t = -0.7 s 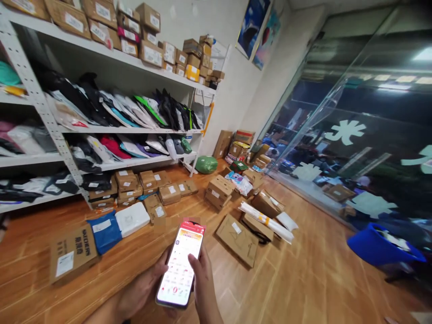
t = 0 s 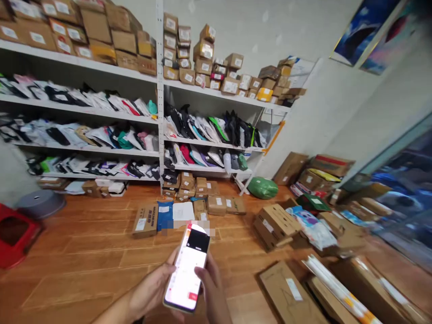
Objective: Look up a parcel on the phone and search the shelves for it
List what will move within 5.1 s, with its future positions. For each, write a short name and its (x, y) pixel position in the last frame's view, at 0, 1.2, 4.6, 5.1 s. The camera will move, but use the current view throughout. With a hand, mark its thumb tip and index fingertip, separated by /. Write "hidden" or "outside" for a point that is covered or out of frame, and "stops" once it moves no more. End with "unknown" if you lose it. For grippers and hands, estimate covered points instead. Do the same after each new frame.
smartphone with lit screen: (188, 267) (136, 236) hidden hidden
left hand: (177, 267)/(191, 242) (118, 238)/(138, 221) (153, 141)/(152, 139) (153, 141)/(153, 139)
right hand: (194, 267)/(196, 251) (140, 224)/(149, 223) unknown

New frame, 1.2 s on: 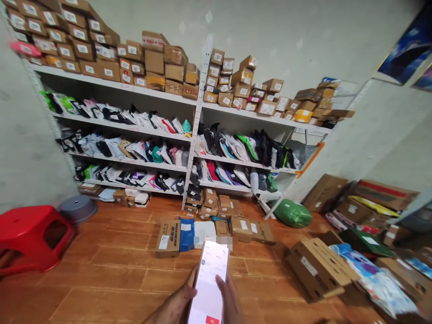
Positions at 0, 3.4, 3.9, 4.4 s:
left hand: (194, 285)/(207, 261) (182, 155)/(181, 153) stops

